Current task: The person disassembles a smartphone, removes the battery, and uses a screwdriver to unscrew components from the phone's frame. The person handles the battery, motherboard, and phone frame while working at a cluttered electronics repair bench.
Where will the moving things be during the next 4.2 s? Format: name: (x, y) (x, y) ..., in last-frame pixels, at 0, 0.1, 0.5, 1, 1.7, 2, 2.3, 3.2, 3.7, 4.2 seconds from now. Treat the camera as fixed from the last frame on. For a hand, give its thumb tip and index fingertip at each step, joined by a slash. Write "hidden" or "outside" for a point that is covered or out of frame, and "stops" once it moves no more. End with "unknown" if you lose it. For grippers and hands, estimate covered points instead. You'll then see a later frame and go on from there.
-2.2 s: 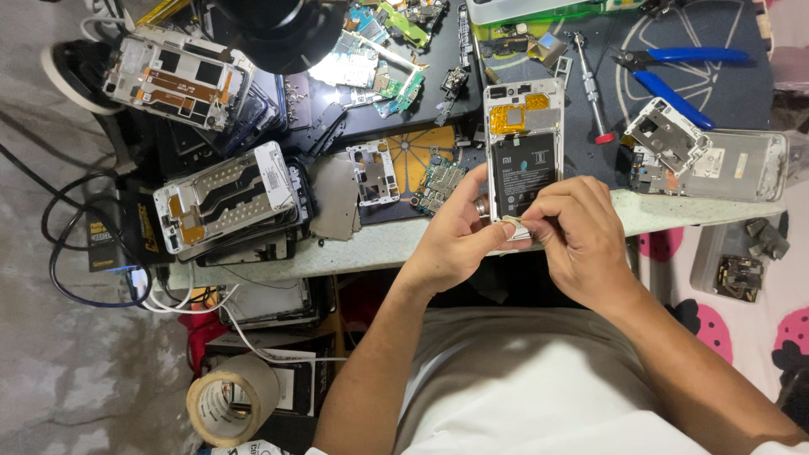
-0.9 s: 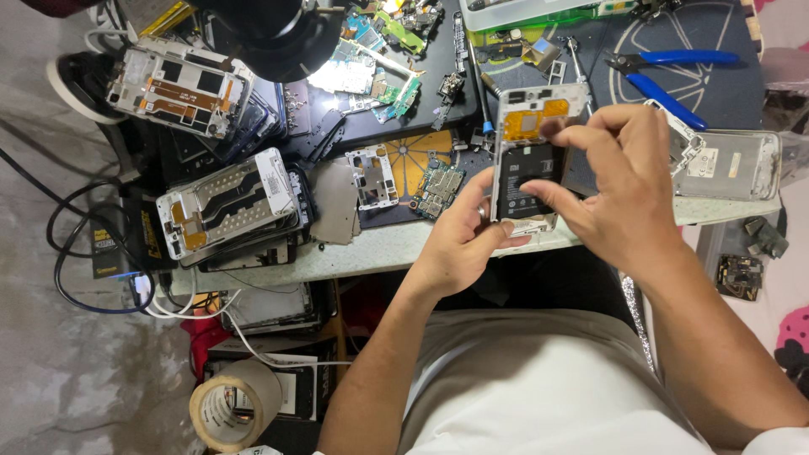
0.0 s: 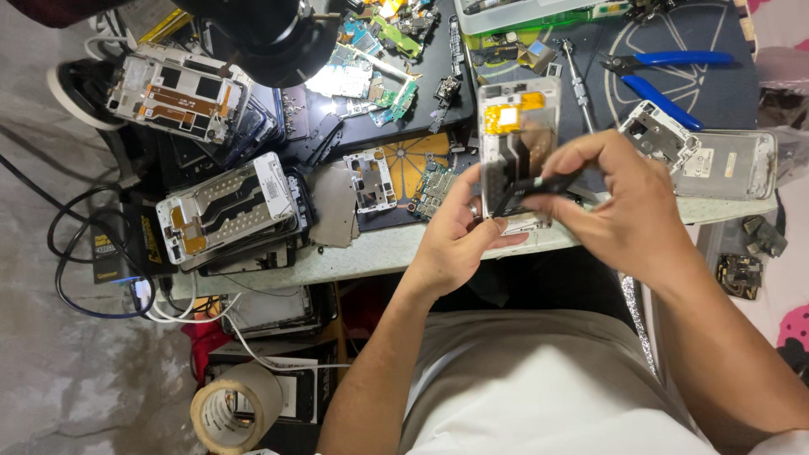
white smartphone frame: (518, 155) (515, 155) (520, 152) (509, 146) (509, 148) (503, 144) (524, 149) (574, 126) (580, 126) (536, 141)
black phone battery: (533, 192) (557, 203) (571, 185) (609, 168) (608, 200) (566, 218) (615, 158) (128, 23) hidden hidden
beige adhesive strip: (522, 220) (521, 219) (516, 214) (515, 209) (515, 212) (506, 208) hidden hidden hidden hidden
left hand: (502, 222)/(498, 162) (501, 219)/(495, 161) (499, 218)/(494, 161) (495, 216)/(490, 162) (498, 215)/(494, 164) (493, 212)/(486, 162) (506, 218)/(506, 165) (538, 237)/(543, 216) (542, 232)/(544, 202) (511, 211)/(510, 163)
right hand: (528, 202)/(556, 159) (535, 216)/(541, 174) (567, 187)/(572, 179) (606, 165)/(611, 163) (607, 191)/(619, 182) (575, 207)/(582, 173) (617, 182)/(655, 121) (151, 13)/(154, 17) unknown

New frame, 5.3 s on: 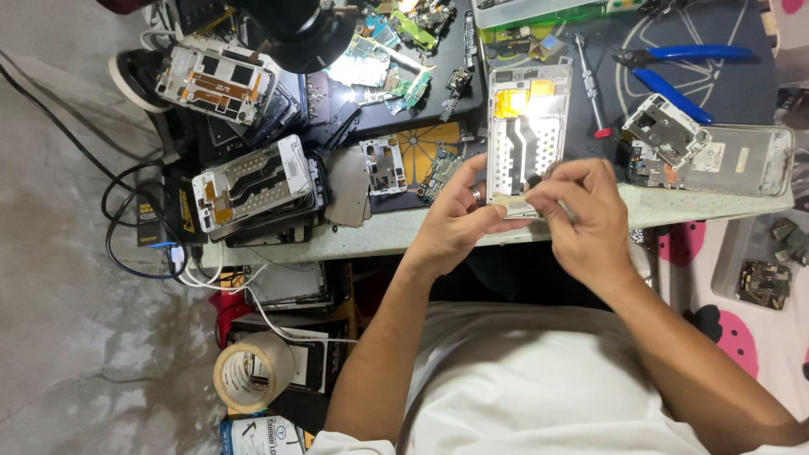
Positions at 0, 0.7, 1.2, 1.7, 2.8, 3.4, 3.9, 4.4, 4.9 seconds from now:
white smartphone frame: (527, 142) (511, 132) (506, 131) (513, 133) (520, 173) (521, 172) (513, 164) (501, 184) (504, 184)
beige adhesive strip: (513, 203) (505, 195) (511, 193) (524, 197) (538, 219) hidden hidden hidden hidden
left hand: (504, 210)/(506, 156) (493, 209)/(494, 148) (498, 207)/(491, 144) (516, 209)/(495, 156) (536, 235)/(544, 226) (453, 198)/(462, 207) (566, 204)/(572, 196) (727, 151)/(732, 142) (702, 142)/(723, 126)
right hand: (534, 200)/(535, 192) (529, 204)/(526, 178) (536, 203)/(538, 174) (551, 198)/(557, 177) (548, 205)/(534, 206) (554, 205)/(540, 207) (546, 222)/(539, 220) (538, 235)/(542, 205) (534, 238)/(540, 206)

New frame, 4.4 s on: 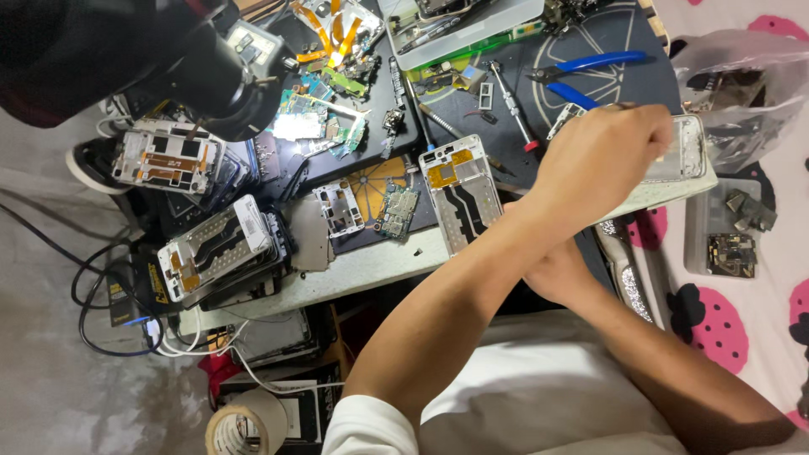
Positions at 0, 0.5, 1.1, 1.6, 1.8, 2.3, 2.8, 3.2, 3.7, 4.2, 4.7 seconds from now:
white smartphone frame: (464, 202) (467, 202) (479, 199) (490, 194) (478, 199) (476, 215) (454, 221) (456, 217) (459, 215) (452, 220) (452, 219)
green phone motherboard: (397, 210) (397, 210) (397, 210) (397, 210) (403, 200) (398, 177) (391, 180) stops
left hand: (654, 145)/(657, 137) (635, 139)/(650, 122) (684, 155)/(686, 134) (423, 215)/(391, 189) (414, 218)/(384, 194) (388, 205)/(383, 178) (445, 255)/(413, 190) (444, 257)/(415, 193) (446, 255)/(416, 192) (446, 258)/(407, 188) (446, 261)/(400, 179)
right hand: (506, 246)/(506, 216) (502, 249)/(504, 217) (511, 231)/(513, 215) (528, 208)/(514, 205) (520, 208)/(508, 201) (517, 203)/(507, 191) (488, 198)/(483, 186) (505, 445)/(469, 447) (490, 441)/(466, 415) (508, 184)/(501, 176) (543, 127)/(541, 117)

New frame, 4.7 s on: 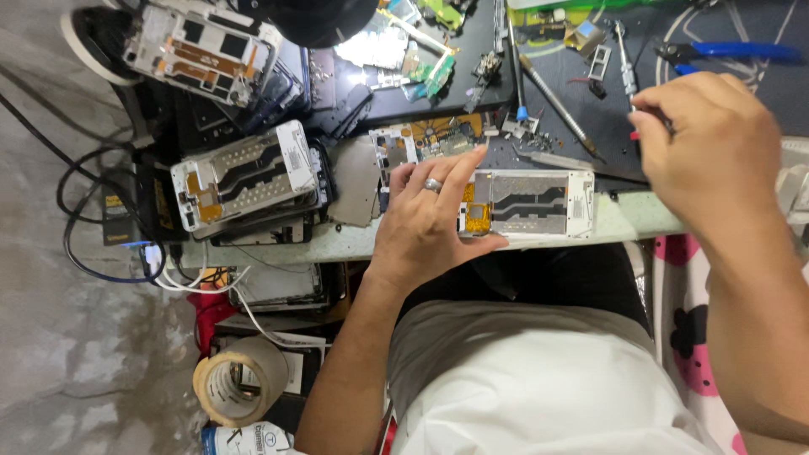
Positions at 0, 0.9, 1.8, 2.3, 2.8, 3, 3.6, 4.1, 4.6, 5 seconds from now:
white smartphone frame: (525, 203) (527, 205) (494, 206) (490, 208) (488, 206) (488, 207) (488, 206) (488, 207) (479, 207) (478, 207)
red-capped precision screwdriver: (628, 78) (718, 101) (580, 155) (569, 160) (555, 157) (548, 159) stops
left hand: (499, 247)/(479, 145) (503, 248)/(504, 189) (505, 242)/(511, 199) (505, 242)/(508, 199) (501, 242)/(505, 198) (502, 242)/(505, 198) (501, 243)/(504, 199) (501, 243)/(504, 200) (504, 248)/(504, 199) (506, 212)/(504, 207)
right hand: (648, 119)/(652, 107) (724, 104)/(734, 108) (560, 165)/(588, 116) (552, 170)/(568, 130) (530, 171)/(550, 135) (534, 172)/(543, 145) (533, 171)/(546, 144) (534, 172)/(545, 142) (532, 172)/(540, 144) (535, 170)/(541, 137)

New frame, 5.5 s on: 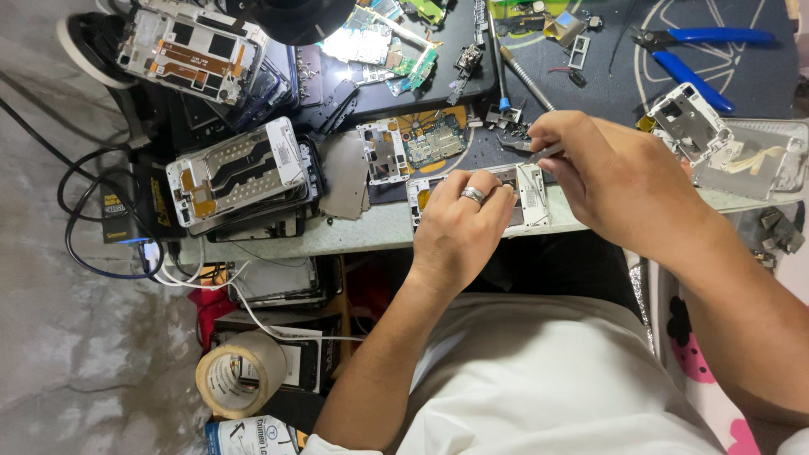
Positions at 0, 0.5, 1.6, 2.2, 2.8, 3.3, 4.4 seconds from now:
white smartphone frame: (479, 200) (481, 200) (485, 203) (504, 204) (489, 198) stops
red-capped precision screwdriver: (550, 150) (553, 151) (589, 155) (582, 155) (581, 149) (582, 151) (576, 149)
left hand: (508, 200)/(505, 200) (507, 199)/(505, 200) (515, 175)/(509, 179) (513, 165)/(515, 149) (532, 202)/(515, 189) stops
right hand: (537, 163)/(545, 127) (542, 163)/(551, 125) (576, 166)/(598, 132) (564, 167)/(584, 134) (561, 159)/(585, 128) (563, 160)/(585, 137) (561, 162)/(577, 134)

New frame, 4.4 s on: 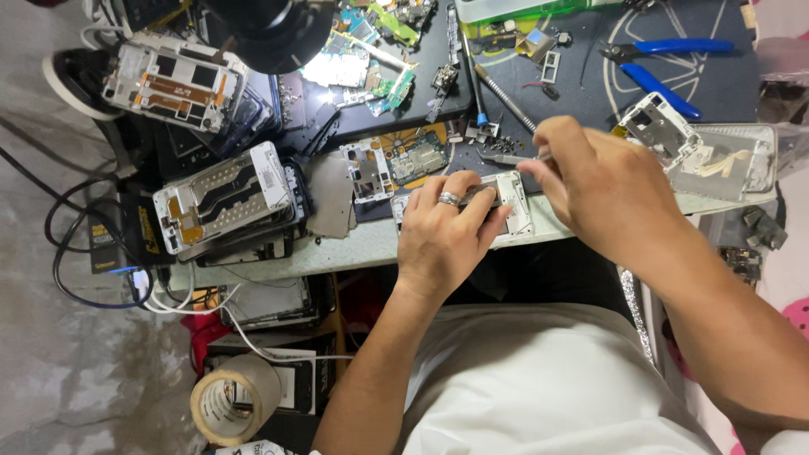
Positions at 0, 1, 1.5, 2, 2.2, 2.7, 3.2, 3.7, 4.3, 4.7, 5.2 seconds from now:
white smartphone frame: (468, 209) (467, 208) (467, 208) (465, 207) (462, 210) (465, 211) (464, 212) (490, 216) (470, 216) stops
red-capped precision screwdriver: (541, 157) (534, 163) (537, 163) (548, 156) (557, 165) (565, 172) (553, 177) (550, 178) (542, 180) stops
left hand: (505, 209)/(490, 197) (506, 209)/(491, 196) (506, 210)/(491, 197) (506, 206)/(490, 197) (500, 200)/(485, 195) (494, 201)/(483, 205) (494, 202)/(483, 205) (497, 158)/(506, 127) (532, 227)/(503, 190) (534, 239)/(502, 189) (534, 239)/(501, 189)
right hand: (528, 170)/(541, 142) (527, 173)/(535, 144) (527, 171)/(536, 142) (536, 167)/(547, 132) (538, 175)/(558, 141) (547, 184)/(567, 150) (539, 188)/(550, 160) (528, 186)/(549, 152) (531, 190)/(541, 159) (529, 193)/(536, 163) (531, 195)/(536, 164)

